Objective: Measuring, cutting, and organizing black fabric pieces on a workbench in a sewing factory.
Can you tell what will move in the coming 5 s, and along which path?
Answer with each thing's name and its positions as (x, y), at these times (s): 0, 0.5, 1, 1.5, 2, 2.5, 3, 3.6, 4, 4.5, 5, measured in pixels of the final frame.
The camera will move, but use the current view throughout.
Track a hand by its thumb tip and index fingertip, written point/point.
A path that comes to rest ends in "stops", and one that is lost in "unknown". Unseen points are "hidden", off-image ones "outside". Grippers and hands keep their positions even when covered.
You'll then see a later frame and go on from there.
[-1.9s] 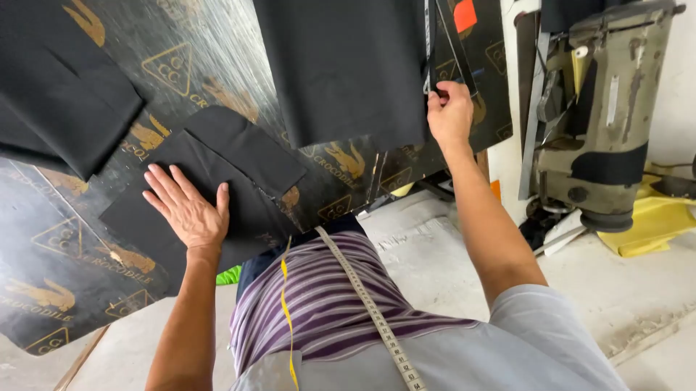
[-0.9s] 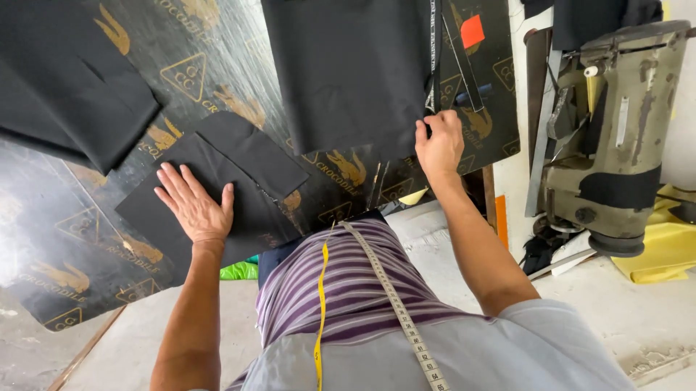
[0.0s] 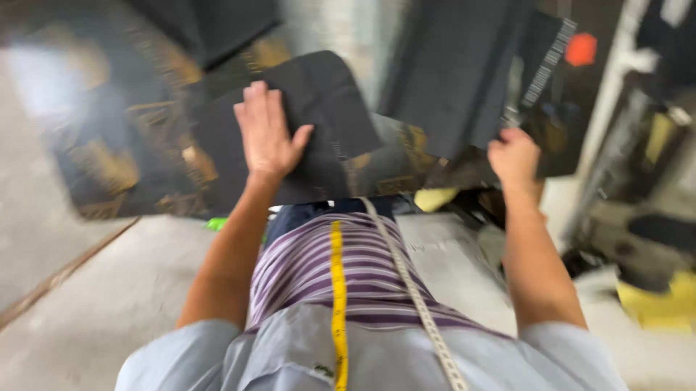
metal tailor's scissors: (511, 109) (519, 115) (373, 212) (346, 189) (345, 185) (336, 170) (331, 158) (324, 144) (319, 136) (310, 122) (300, 109)
right hand: (497, 144)/(498, 137) (506, 141)/(508, 140) (373, 237)/(393, 243) (343, 223)/(352, 224) (336, 215)/(354, 224) (327, 199)/(347, 208) (322, 188)/(342, 196) (317, 175)/(339, 183) (309, 165)/(334, 173) (301, 153)/(325, 161) (290, 139)/(318, 149)

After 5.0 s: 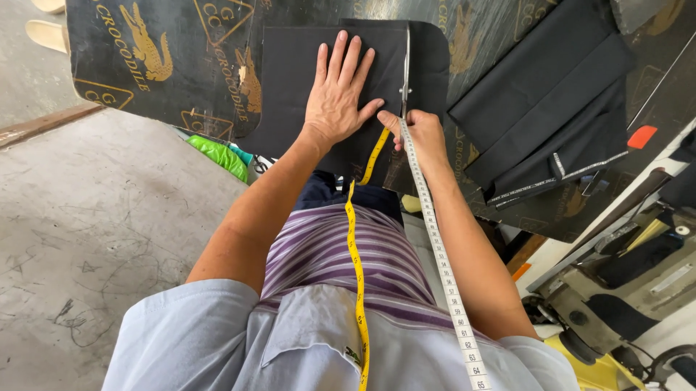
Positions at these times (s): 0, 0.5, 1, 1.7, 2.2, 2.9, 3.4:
metal tailor's scissors: (406, 87) (434, 84) (453, 28) (437, 26) (429, 29) (402, 24) (462, 5)
left hand: (386, 101)/(372, 48) (388, 98)/(373, 43) (389, 99)/(371, 48) (389, 99)/(370, 48) (389, 99)/(369, 48) (390, 98)/(371, 48) (334, 50)/(319, 22)
right hand: (378, 112)/(401, 135) (430, 116)/(446, 132) (471, 67)/(505, 31) (455, 69)/(490, 23) (449, 70)/(483, 28) (420, 68)/(454, 18) (482, 44)/(483, 25)

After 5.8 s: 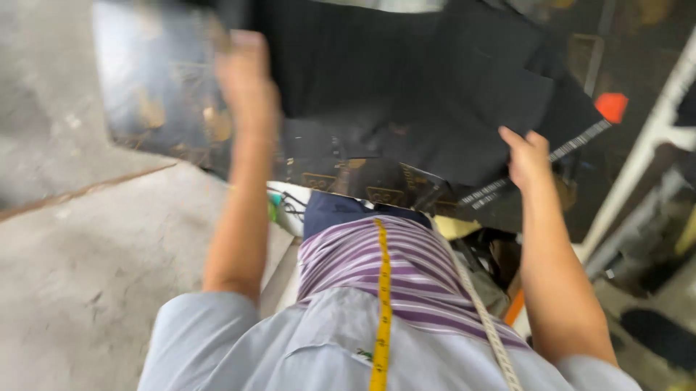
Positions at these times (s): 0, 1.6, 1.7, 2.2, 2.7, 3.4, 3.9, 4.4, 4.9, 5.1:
metal tailor's scissors: hidden (343, 26) (343, 26) (368, 34) (342, 127) (309, 198) (304, 198) (307, 187) (304, 179) (304, 177)
large black fabric panel: (391, 81) hidden outside hidden hidden hidden hidden hidden hidden hidden
small rectangular black fabric piece: hidden (292, 101) (283, 101) (260, 112) (256, 117) stops
left hand: (255, 70)/(255, 42) (309, 115)/(298, 94) (296, 130)/(297, 105) (265, 133)/(276, 125) (294, 123)/(290, 91) (292, 126)/(288, 97) stops

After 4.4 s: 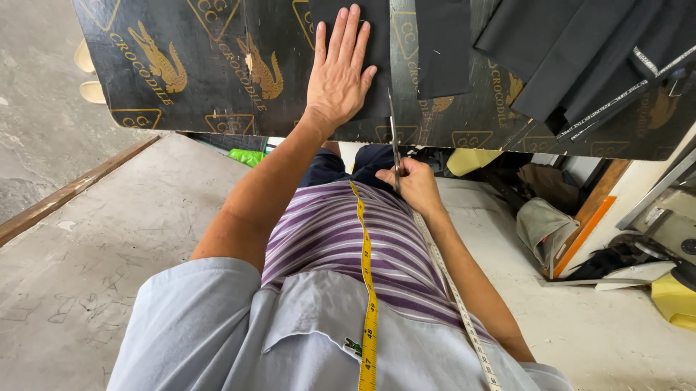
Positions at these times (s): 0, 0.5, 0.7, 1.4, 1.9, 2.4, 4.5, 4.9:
metal tailor's scissors: (395, 141) (393, 132) (393, 130) (389, 108) (394, 108) (401, 112) (441, 69) (441, 69)
small rectangular black fabric piece: (351, 59) (351, 59) (351, 59) (354, 73) (358, 79) (355, 88) (344, 78) (377, 71)
left hand: (377, 64)/(368, 21) (377, 71)/(368, 27) (376, 71)/(368, 27) (376, 98)/(375, 53) (372, 111)/(379, 67) (355, 121)/(378, 85) unknown
right hand: (375, 172)/(393, 178) (371, 162)/(396, 172) (376, 159)/(393, 174) (366, 135)/(389, 154) (373, 136)/(396, 156) (382, 143)/(403, 158) (382, 87)/(390, 90) (400, 56)/(405, 59)

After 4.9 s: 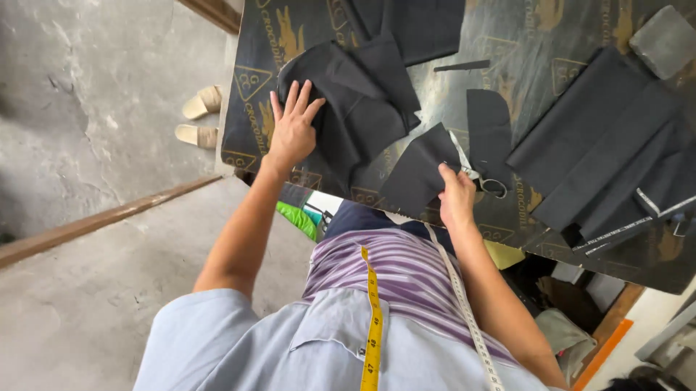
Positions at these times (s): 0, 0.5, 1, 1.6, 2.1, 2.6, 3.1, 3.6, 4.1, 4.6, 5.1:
metal tailor's scissors: (470, 172) (470, 172) (470, 172) (470, 172) (470, 172) (466, 190) (561, 203) (534, 205) (500, 225) (456, 271) (458, 228)
large black fabric panel: (348, 109) (359, 105) (339, 95) (310, 96) (317, 96) (331, 124) stops
narrow black fabric piece with curved corner: (489, 133) (489, 133) (489, 133) (489, 133) (489, 133) (489, 133) (491, 146) (484, 151) (457, 126) (447, 145) (440, 159)
small rectangular black fabric piece: (419, 172) (453, 148) (412, 133) (324, 117) stops
left hand: (307, 129)/(320, 100) (330, 101)/(315, 94) (305, 103)/(289, 99) (275, 102)/(264, 97) (300, 94)/(294, 100) (383, 110)/(384, 94) (477, 167)/(491, 132) (464, 148)/(478, 140) (446, 154)/(451, 131) (444, 165)/(450, 128) (440, 188)/(445, 140)
right hand: (439, 165)/(442, 168) (463, 152)/(478, 134) (409, 130)/(415, 109) (407, 130)/(413, 112) (480, 207)/(487, 191) (460, 220)/(454, 212) (528, 230)/(528, 230) (517, 234)/(510, 229) (484, 254)/(478, 247) (446, 297)/(460, 304) (432, 253)/(439, 262)

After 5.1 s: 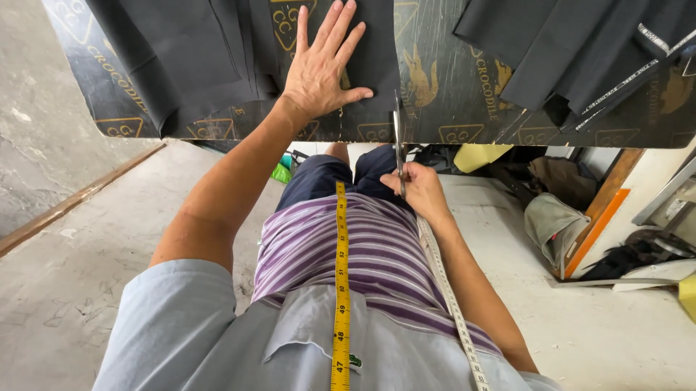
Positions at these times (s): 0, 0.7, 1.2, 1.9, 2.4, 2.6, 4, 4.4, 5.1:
metal tailor's scissors: (398, 143) (396, 137) (392, 118) (388, 103) (387, 93) (387, 91) (380, 19) (446, 118) (406, 167)
narrow black fabric piece with curved corner: (372, 54) (372, 54) (372, 54) (372, 54) (372, 54) (372, 54) (372, 54) (378, 39) (367, 29)
left hand: (374, 94)/(364, 22) (371, 95)/(361, 22) (370, 98)/(360, 24) (369, 99)/(359, 25) (369, 99)/(359, 25) (369, 99)/(359, 25) (369, 98)/(358, 26) (346, 47)/(364, 41) (356, 59)/outside
right hand: (384, 179)/(394, 187) (381, 169)/(401, 184) (372, 152)/(399, 166) (371, 138)/(397, 154) (368, 128)/(393, 144) (370, 128)/(393, 145) (367, 62)/(390, 86) (423, 146)/(436, 170) (397, 196)/(420, 209)

